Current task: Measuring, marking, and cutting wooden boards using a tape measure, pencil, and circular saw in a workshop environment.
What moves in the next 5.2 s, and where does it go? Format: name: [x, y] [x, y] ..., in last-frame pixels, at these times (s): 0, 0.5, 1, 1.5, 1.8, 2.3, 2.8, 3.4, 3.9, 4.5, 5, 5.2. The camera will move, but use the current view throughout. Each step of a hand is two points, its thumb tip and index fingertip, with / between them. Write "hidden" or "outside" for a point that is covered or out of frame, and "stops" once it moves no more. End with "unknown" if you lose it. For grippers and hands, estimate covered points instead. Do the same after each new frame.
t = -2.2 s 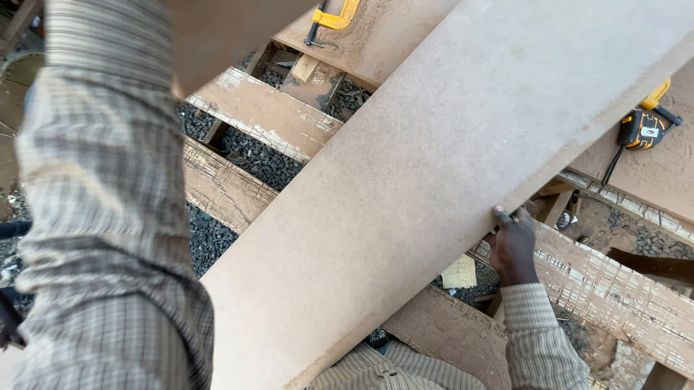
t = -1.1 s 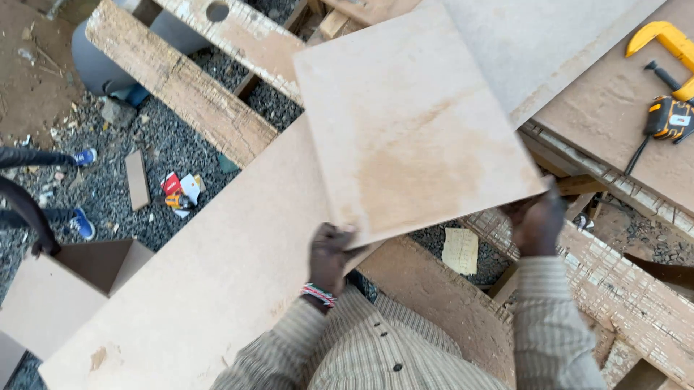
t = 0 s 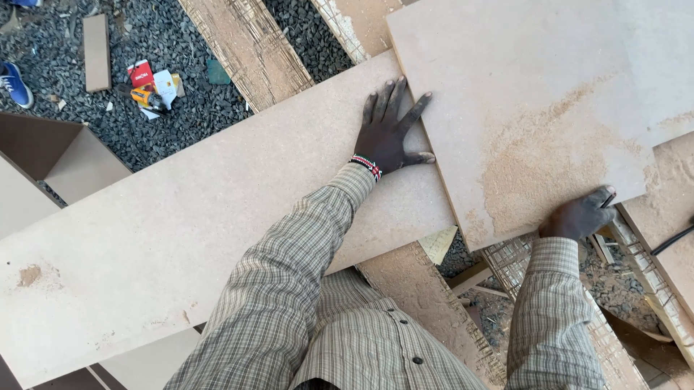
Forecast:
square MDF board: [520, 108] [530, 96] [529, 104] [533, 121] stops
silver pencil: [608, 200] [624, 176] [615, 181] [617, 179] [616, 178] [616, 179] [609, 167] stops
left hand: [437, 161]/[427, 93] [453, 150]/[439, 82] [446, 150]/[432, 83] [449, 150]/[434, 80] [448, 150]/[432, 81] [448, 150]/[432, 81] [443, 139]/[427, 73] [444, 132]/[427, 70] stops
right hand: [597, 202]/[612, 194] [635, 166]/[623, 177] [625, 168]/[622, 182] [608, 185]/[630, 168] [606, 184]/[629, 166] [625, 169]/[627, 185] [607, 175]/[621, 159] [609, 175]/[627, 153] stops

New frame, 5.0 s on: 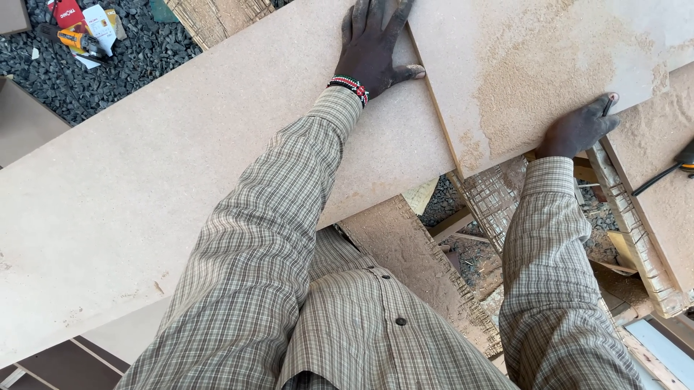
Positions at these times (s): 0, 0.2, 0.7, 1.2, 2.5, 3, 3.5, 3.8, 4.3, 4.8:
square MDF board: [526, 60] [527, 59] [533, 68] [637, 19] stops
silver pencil: [607, 107] [608, 107] [626, 121] [562, 44] [555, 46] stops
yellow C-clamp: hidden hidden hidden outside hidden [684, 302] outside outside outside [669, 221]
left hand: [429, 75]/outside [428, 74]/outside [429, 78]/outside [426, 78]/outside [426, 70]/outside [611, 325]/outside outside outside outside [633, 185]/outside
right hand: [596, 116]/[620, 95] [596, 119]/[620, 96] [624, 116]/[630, 125] [562, 63]/[579, 42] unknown

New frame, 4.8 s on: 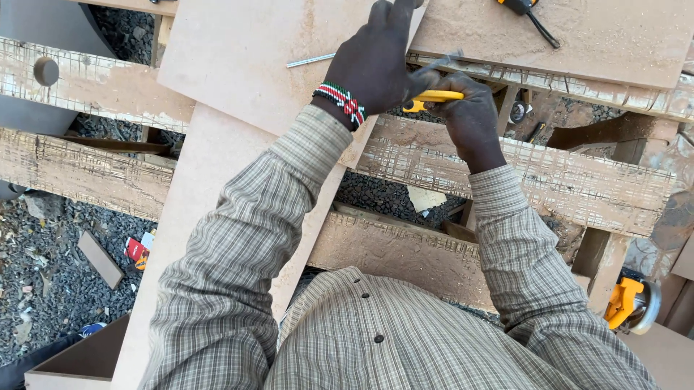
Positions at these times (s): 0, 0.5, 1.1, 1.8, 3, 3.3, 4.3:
yellow C-clamp: [434, 96] [419, 87] [403, 82] [385, 66] [390, 70] [384, 71] [384, 73]
left hand: [434, 82]/outside [426, 67]/outside [414, 47]/outside [376, 49]/[341, 65] [399, 34]/[371, 54] [381, 35]/[356, 46] [388, 44]/[351, 35]
right hand: [430, 107]/[422, 93] [419, 98]/[410, 88] [396, 95]/[396, 84] [385, 84]/[387, 79] [387, 85]/[386, 79] [385, 87]/[387, 80] [391, 88]/[391, 78]

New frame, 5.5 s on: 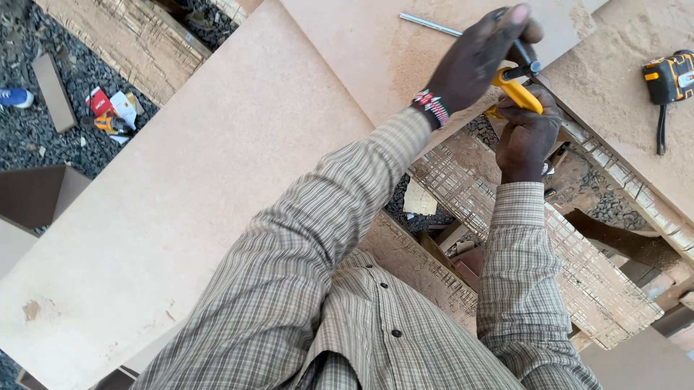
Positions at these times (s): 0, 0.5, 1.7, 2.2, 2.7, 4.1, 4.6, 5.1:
yellow C-clamp: [518, 91] hidden [524, 107] [503, 74] [544, 109] stops
yellow circular saw: [547, 370] [547, 370] [547, 370] [547, 370] [547, 370] [521, 340] [489, 364] outside
left hand: [522, 15]/[537, 42] [574, 69]/[583, 49] [496, 116]/[503, 55] [465, 36]/[487, 38] [556, 161]/[641, 99] [524, 368]/[550, 360] [497, 357]/[498, 345] outside/[496, 377]
right hand: [504, 112]/[514, 100] [513, 110]/[518, 86] [510, 98]/[536, 105] [475, 76]/[509, 73] [524, 269]/[567, 270] [514, 347]/[519, 350] outside/[494, 389] outside

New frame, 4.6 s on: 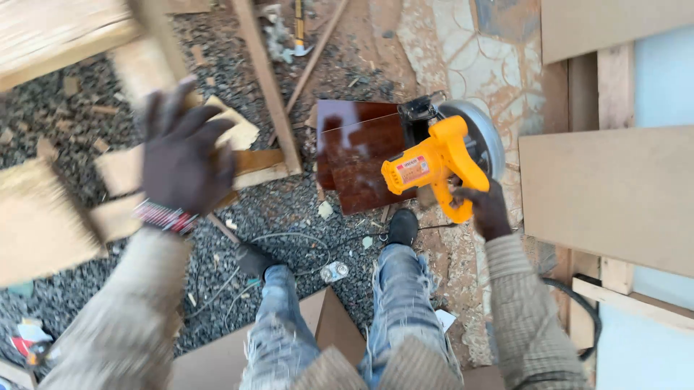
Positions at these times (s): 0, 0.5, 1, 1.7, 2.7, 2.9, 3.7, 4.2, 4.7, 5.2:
yellow circular saw: [445, 157] [405, 234] outside outside outside outside outside outside outside outside
left hand: [231, 145]/[234, 127] [189, 221]/[179, 176] outside outside outside outside outside outside outside outside
right hand: [453, 192]/[453, 185] [431, 272]/[419, 267] outside outside outside outside outside outside outside outside

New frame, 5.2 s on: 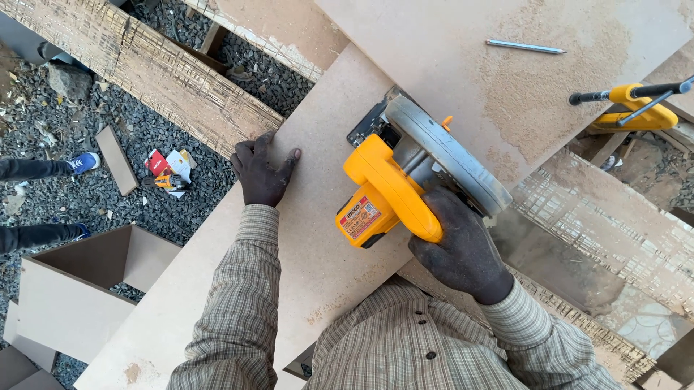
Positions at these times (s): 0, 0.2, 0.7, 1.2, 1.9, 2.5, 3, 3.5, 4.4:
long MDF board: [293, 244] [293, 244] [293, 244] [293, 244] [299, 241] [296, 251] [305, 229] [341, 240] [414, 322]
yellow circular saw: [412, 173] [398, 160] [361, 131] [333, 100] [297, 65] [243, 98] [652, 258] outside outside
left hand: [299, 151]/[272, 136] [300, 151]/[272, 136] [300, 150]/[269, 141] [285, 153]/[269, 138] [294, 152]/[266, 135] [286, 155]/[274, 133] [298, 113]/[284, 128] [276, 114]/[265, 150] [318, 233]/[289, 270]
right hand: [405, 233]/[413, 200] [389, 218]/[400, 184] [354, 182]/[363, 150] [322, 153]/[331, 117] [294, 119]/[295, 81] [265, 142]/[284, 91] unknown

